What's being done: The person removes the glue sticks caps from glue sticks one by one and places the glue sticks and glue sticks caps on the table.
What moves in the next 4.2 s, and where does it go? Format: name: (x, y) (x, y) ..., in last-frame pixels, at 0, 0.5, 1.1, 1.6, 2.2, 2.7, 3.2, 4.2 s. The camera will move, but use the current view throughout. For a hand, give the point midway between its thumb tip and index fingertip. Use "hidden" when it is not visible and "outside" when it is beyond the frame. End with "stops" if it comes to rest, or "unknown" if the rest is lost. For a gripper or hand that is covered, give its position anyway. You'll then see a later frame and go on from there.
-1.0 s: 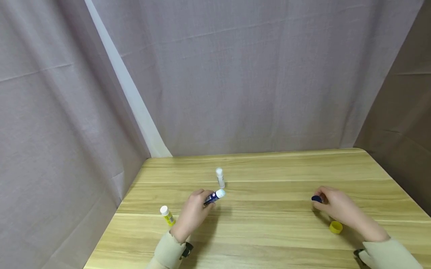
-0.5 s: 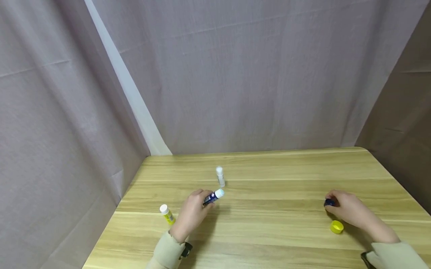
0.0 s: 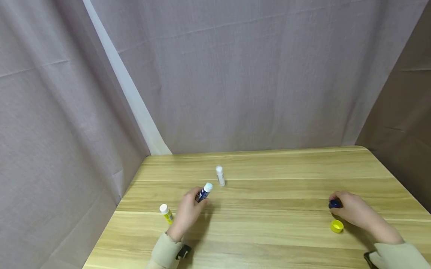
dark blue glue stick: (204, 194) (178, 187) (180, 190) stops
left hand: (214, 194) (190, 182) (191, 184) (191, 188) (191, 187) (188, 171) (213, 168) (230, 171)
right hand: (336, 203) (335, 204) (335, 204) (335, 204) (335, 204) (334, 193) (332, 193) (329, 197)

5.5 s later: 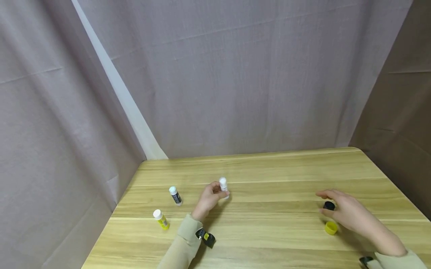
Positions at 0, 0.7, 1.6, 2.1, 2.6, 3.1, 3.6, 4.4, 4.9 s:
white glue stick: (224, 188) (219, 181) (227, 190) (241, 197) (245, 200) (245, 202) (247, 208) stops
clear plastic cap: (223, 180) (223, 175) (238, 188) (252, 196) (256, 199) (256, 202) (257, 208) stops
left hand: (234, 189) (229, 183) (234, 191) (246, 196) (249, 199) (249, 202) (250, 208) stops
right hand: (323, 202) (325, 200) (286, 192) (276, 197) (266, 205) (260, 205) (257, 211) (258, 210) (261, 212)

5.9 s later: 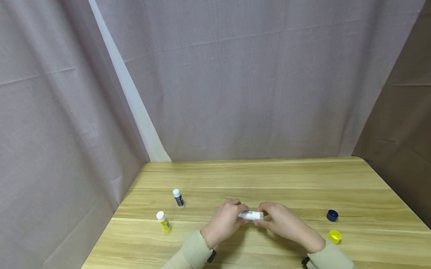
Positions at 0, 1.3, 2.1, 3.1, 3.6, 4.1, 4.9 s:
white glue stick: (251, 215) (250, 222) (251, 222) (239, 219) stops
clear plastic cap: (261, 216) (261, 222) (263, 222) (278, 217) (280, 213) (282, 212) (288, 219)
left hand: (254, 216) (254, 223) (254, 223) (244, 220) stops
right hand: (263, 219) (261, 224) (262, 226) (279, 217) (283, 212) (285, 214) (290, 220)

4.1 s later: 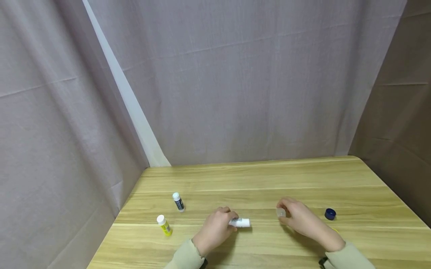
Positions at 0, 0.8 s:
clear plastic cap: (281, 212) (287, 219)

